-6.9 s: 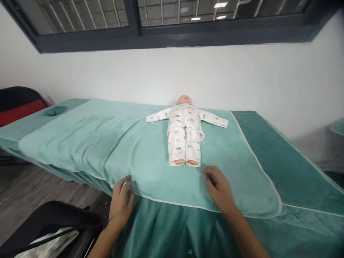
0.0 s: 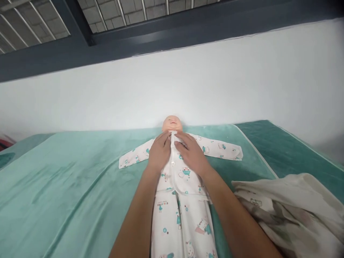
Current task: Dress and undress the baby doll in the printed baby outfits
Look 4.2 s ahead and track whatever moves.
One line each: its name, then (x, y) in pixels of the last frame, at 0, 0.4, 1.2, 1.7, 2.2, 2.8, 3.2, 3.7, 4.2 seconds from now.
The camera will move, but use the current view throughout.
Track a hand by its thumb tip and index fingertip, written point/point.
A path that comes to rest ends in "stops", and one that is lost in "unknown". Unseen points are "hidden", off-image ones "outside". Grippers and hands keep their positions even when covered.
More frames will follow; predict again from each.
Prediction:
left hand: (169, 137)/(173, 133) (168, 137)/(175, 133) (167, 138)/(174, 133) (167, 140)/(175, 135) (169, 141)/(176, 139) (168, 150)/(171, 152) stops
right hand: (177, 143)/(174, 136) (176, 142)/(172, 136) (175, 142)/(171, 137) (174, 142)/(174, 131) (175, 143)/(173, 133) (178, 143)/(175, 148) stops

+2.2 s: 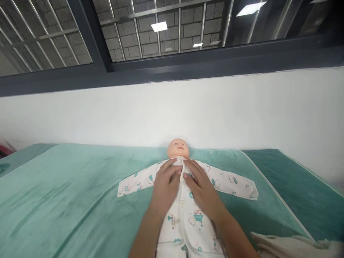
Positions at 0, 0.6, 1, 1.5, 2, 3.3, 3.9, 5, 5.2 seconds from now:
white printed baby shirt: (182, 199) (181, 201) (181, 204) (182, 204) (182, 204) (182, 204) (184, 204) (185, 211) (185, 210)
left hand: (178, 171)/(185, 169) (178, 183)/(180, 186) (179, 181)/(180, 183) (181, 181)/(181, 185) (180, 182)/(180, 186) (179, 181)/(180, 185) (180, 185)/(186, 185) (184, 203)/(182, 208) (183, 204)/(183, 208)
right hand: (185, 174)/(182, 160) (189, 176)/(185, 181) (185, 180)/(183, 182) (185, 182)/(183, 182) (185, 182)/(183, 182) (184, 182)/(180, 184) (194, 182)/(184, 182) (186, 200)/(187, 214) (187, 200)/(188, 214)

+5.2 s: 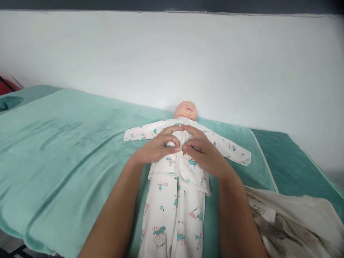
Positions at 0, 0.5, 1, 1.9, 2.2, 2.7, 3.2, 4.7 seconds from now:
white printed baby shirt: (182, 153) (182, 153) (181, 153) (182, 153) (184, 154) (179, 157) (175, 154) (152, 154)
left hand: (181, 149)/(179, 153) (182, 153)/(179, 155) (179, 153)/(179, 155) (184, 153)/(186, 139) (188, 151)/(188, 132) (185, 140)/(180, 139) (169, 132)/(169, 133) (149, 126)/(154, 123)
right hand: (185, 147)/(183, 158) (184, 148)/(185, 158) (182, 152)/(181, 161) (187, 140)/(189, 147) (195, 131)/(194, 134) (207, 133)/(209, 137) (198, 135)/(200, 131) (208, 126)/(199, 121)

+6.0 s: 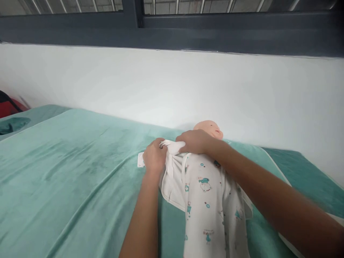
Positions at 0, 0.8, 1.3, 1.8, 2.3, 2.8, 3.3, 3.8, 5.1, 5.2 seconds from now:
white printed baby shirt: (173, 179) (172, 180) (170, 180) (170, 179) (245, 188) (239, 187) (236, 184) (234, 181) (248, 193) (248, 193)
baby doll: (209, 168) (209, 171) (203, 170) (203, 168) (200, 159) (194, 155) (189, 150) (185, 149) (196, 166) (196, 166)
left hand: (162, 147)/(164, 141) (162, 152)/(165, 147) (168, 151)/(170, 145) (168, 151)/(170, 139) (237, 165)/(233, 167) (233, 163)/(231, 165) (227, 154)/(226, 153) (219, 147)/(220, 145) (182, 149)/(183, 145) (180, 151)/(181, 147)
right hand: (181, 150)/(182, 150) (181, 149)/(182, 149) (194, 145)/(189, 140) (228, 161)/(226, 151) (241, 158)/(238, 152) (240, 159)/(236, 153) (246, 160)/(244, 156) (251, 160)/(250, 156) (225, 160)/(216, 154) (220, 159)/(211, 153)

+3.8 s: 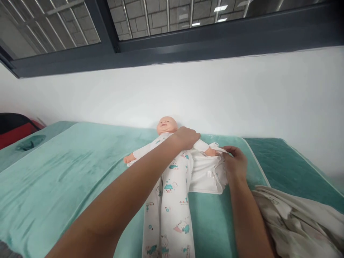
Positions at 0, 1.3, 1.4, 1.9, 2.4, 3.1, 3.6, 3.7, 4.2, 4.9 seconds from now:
white printed baby shirt: (207, 172) (210, 180) stops
white printed baby pants: (169, 201) (169, 201) (169, 201) (170, 208) (169, 227) (171, 225) (171, 239) (170, 240) (168, 247) (166, 245)
baby doll: (167, 148) (175, 162) stops
left hand: (190, 144)/(193, 142) (157, 149)/(160, 146) (157, 150)/(159, 147) (167, 158)/(166, 163) (165, 158)/(164, 159) (159, 166)/(158, 170) (151, 201)/(146, 211) (151, 198)/(149, 204) (154, 194)/(154, 194) (154, 192)/(154, 192)
right hand: (222, 152)/(223, 149) (194, 154)/(190, 150) (190, 154)/(185, 150) (175, 162)/(178, 152) (188, 161)/(189, 172) (185, 195)/(195, 190) (189, 192)/(189, 192) (190, 195)/(187, 192) (182, 221)/(196, 231) (176, 225)/(185, 216)

